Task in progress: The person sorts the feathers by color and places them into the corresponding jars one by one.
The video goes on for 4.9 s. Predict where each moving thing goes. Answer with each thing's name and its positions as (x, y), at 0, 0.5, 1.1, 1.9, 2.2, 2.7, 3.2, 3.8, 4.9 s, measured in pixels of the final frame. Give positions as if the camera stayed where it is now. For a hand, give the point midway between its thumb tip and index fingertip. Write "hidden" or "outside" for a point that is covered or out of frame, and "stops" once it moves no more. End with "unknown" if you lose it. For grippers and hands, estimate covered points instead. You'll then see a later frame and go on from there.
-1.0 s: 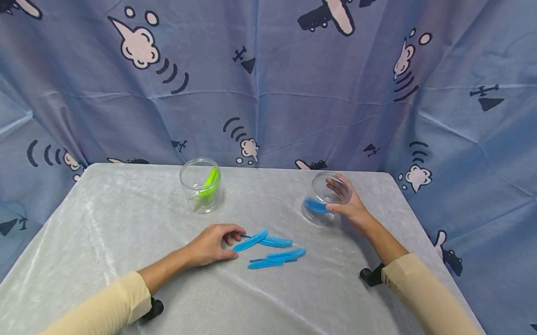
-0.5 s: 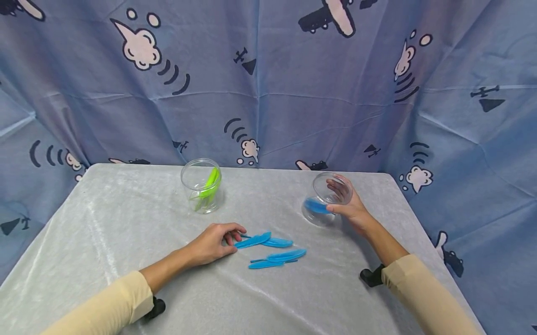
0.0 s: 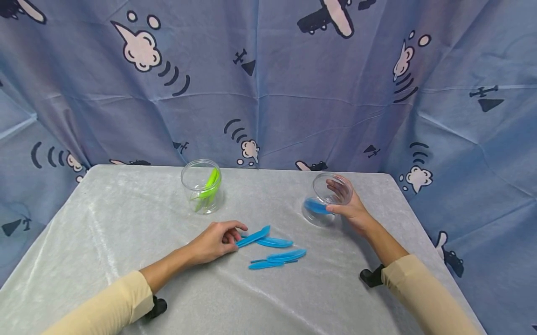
blue feather: (253, 238) (261, 226) (276, 207) (301, 179) (311, 170) (325, 162) (331, 175) hidden (335, 202)
left hand: (252, 238) (262, 228) (280, 214) (308, 187) (319, 177) (335, 169) (340, 179) (335, 189) (271, 224)

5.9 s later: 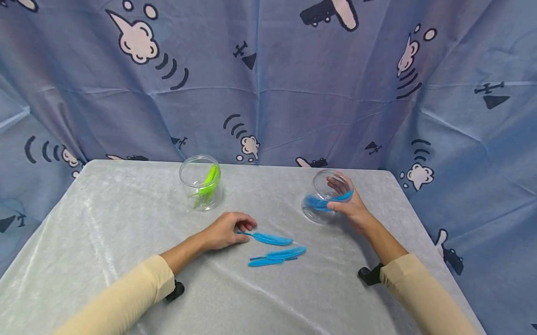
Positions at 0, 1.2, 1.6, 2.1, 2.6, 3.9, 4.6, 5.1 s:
blue feather: (269, 239) (287, 203) (305, 191) (320, 180) (325, 186) hidden hidden hidden
left hand: (262, 233) (281, 209) (299, 196) (314, 186) (319, 183) (336, 187) (313, 209) (285, 234)

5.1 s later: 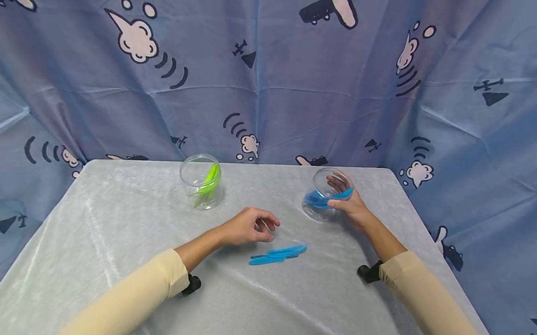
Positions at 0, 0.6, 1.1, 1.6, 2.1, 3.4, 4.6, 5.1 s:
blue feather: (284, 251) (284, 251) (284, 253) (280, 246) (286, 231) (317, 179) (326, 183) hidden
left hand: (285, 233) (277, 251) (277, 252) (276, 248) (283, 236) (314, 185) (329, 183) (334, 180)

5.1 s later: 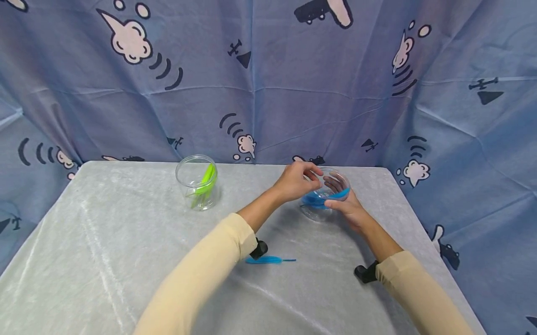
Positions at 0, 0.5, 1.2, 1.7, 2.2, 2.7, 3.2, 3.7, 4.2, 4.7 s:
blue feather: (268, 260) (268, 260) (268, 260) (268, 260) (270, 258) (270, 256) (275, 254) (290, 225) (309, 201) (329, 186)
left hand: (330, 180) (314, 199) (283, 238) (277, 256) (275, 254) (275, 252) (279, 246) (293, 223) (312, 202) (329, 187)

